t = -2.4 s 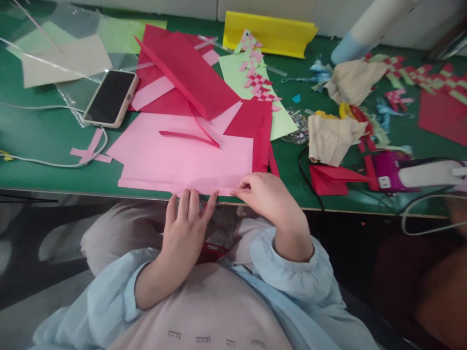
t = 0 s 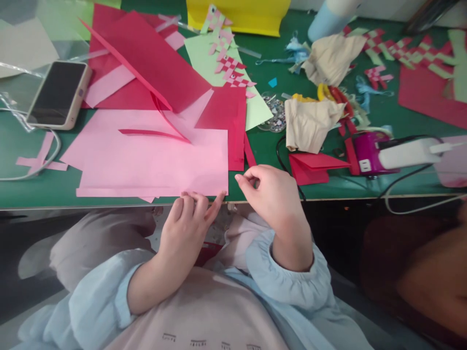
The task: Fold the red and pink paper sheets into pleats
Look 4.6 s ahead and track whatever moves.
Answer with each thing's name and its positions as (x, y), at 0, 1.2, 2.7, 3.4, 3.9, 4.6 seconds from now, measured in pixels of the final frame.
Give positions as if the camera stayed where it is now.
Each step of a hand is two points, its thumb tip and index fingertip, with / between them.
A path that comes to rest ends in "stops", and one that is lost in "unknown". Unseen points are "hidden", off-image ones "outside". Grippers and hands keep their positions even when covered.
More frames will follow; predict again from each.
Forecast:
left hand: (197, 211)/(225, 190) (146, 226)/(156, 202) (104, 226)/(90, 194) (128, 226)/(117, 196) (130, 224)/(117, 194) (144, 218)/(141, 194)
right hand: (239, 177)/(246, 188) (200, 211)/(196, 193) (232, 182)/(231, 181) (210, 184)/(219, 193) (211, 187)/(219, 194) (205, 186)/(216, 194)

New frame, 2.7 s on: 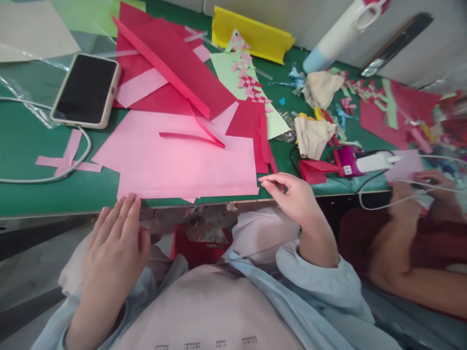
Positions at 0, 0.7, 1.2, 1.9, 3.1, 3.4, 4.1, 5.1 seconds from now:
left hand: (142, 229)/(140, 195) (167, 227)/(169, 197) (169, 225)/(170, 195) (185, 218)/(183, 194) (192, 218)/(201, 192) (203, 215)/(216, 190) (222, 217)/(231, 195) (223, 211)/(254, 191)
right hand: (265, 183)/(260, 182) (242, 185)/(250, 193) (241, 188)/(249, 194) (235, 187)/(246, 193) (233, 188)/(246, 194) (232, 187)/(245, 194) (233, 187)/(243, 192) (251, 187)/(257, 192)

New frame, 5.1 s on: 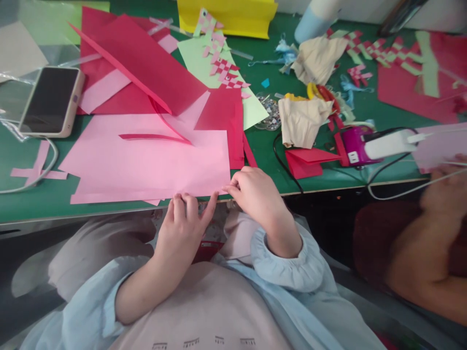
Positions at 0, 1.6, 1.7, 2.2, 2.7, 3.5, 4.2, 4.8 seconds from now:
left hand: (190, 213)/(220, 190) (195, 210)/(237, 189) (194, 211)/(230, 189) (192, 218)/(197, 199) (126, 228)/(127, 200) (142, 224)/(147, 199) (183, 215)/(190, 196) (186, 216)/(193, 196)
right hand: (224, 185)/(232, 190) (244, 214)/(231, 200) (239, 215)/(226, 196) (216, 219)/(205, 194) (204, 218)/(198, 194) (201, 217)/(198, 193) (213, 219)/(206, 193) (237, 218)/(230, 192)

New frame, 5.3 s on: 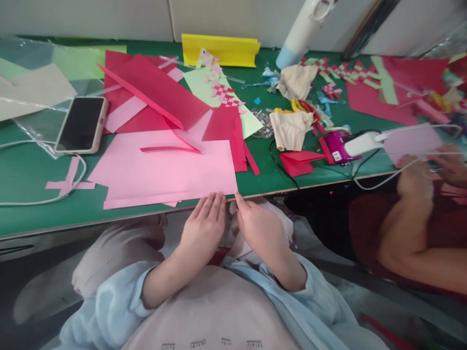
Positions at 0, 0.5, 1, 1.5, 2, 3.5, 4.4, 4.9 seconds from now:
pink paper sheet with folded edge: (172, 172) (172, 172) (172, 172) (174, 173) (174, 175) (171, 180) (174, 188) (178, 192)
left hand: (219, 214)/(225, 198) (217, 215)/(223, 198) (195, 223)/(192, 202) (164, 226)/(162, 205) (134, 229)/(129, 207) (159, 231)/(164, 240) (144, 220)/(157, 225) (141, 222)/(151, 230)
right hand: (242, 210)/(237, 192) (242, 212)/(237, 192) (242, 212)/(237, 193) (242, 211)/(237, 193) (241, 210)/(238, 193) (208, 199)/(200, 217) (203, 208)/(197, 219) (204, 211)/(202, 222)

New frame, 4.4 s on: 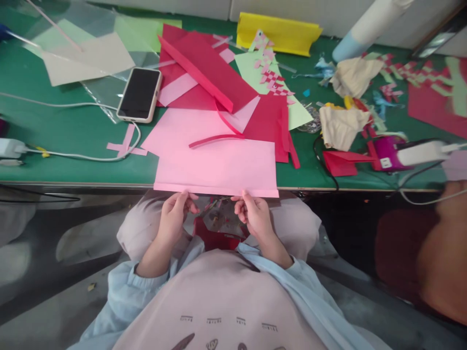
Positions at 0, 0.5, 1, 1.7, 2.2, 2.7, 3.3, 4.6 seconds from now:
pink paper sheet with folded edge: (217, 166) (221, 170) (219, 169) (218, 168) (219, 168) (219, 169) (225, 178) (222, 169)
left hand: (187, 191)/(195, 198) (184, 192)/(191, 202) (181, 192)/(183, 207) (181, 192)/(183, 207) (181, 191)/(182, 206) (178, 192)/(183, 207) (186, 192)/(185, 200) (191, 206)/(182, 197)
right hand: (243, 190)/(231, 200) (245, 192)/(236, 204) (245, 193)/(236, 203) (269, 196)/(266, 209) (275, 199)/(278, 193) (275, 200)/(275, 194) (279, 214)/(278, 214) (277, 200)/(283, 187)

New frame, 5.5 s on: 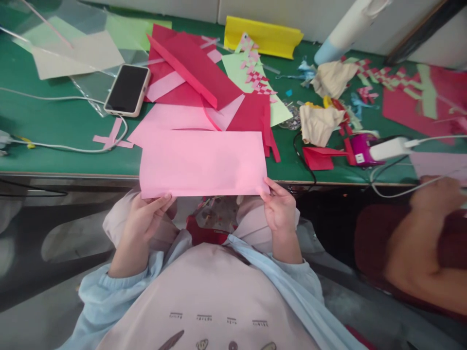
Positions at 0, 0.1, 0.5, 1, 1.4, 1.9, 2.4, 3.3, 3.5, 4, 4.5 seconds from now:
pink paper sheet with folded edge: (203, 163) (203, 163) (203, 162) (193, 158) (201, 193) (201, 197) (214, 167) (214, 166) (213, 166) (217, 163) (216, 164)
left hand: (173, 195)/(164, 187) (172, 195)/(164, 188) (170, 195)/(163, 189) (146, 149)/(140, 146) (202, 125)/(190, 134) (227, 170)/(216, 167) (178, 140)/(171, 144) (185, 130)/(180, 129) (180, 129)/(178, 126) (191, 160)/(194, 154) (197, 163)/(192, 145)
right hand: (260, 192)/(265, 179) (260, 193)/(266, 179) (260, 194)/(266, 180) (280, 190)/(272, 196) (269, 152)/(265, 152) (252, 135)/(250, 142) (275, 122)/(276, 129) (217, 153)/(213, 141) stops

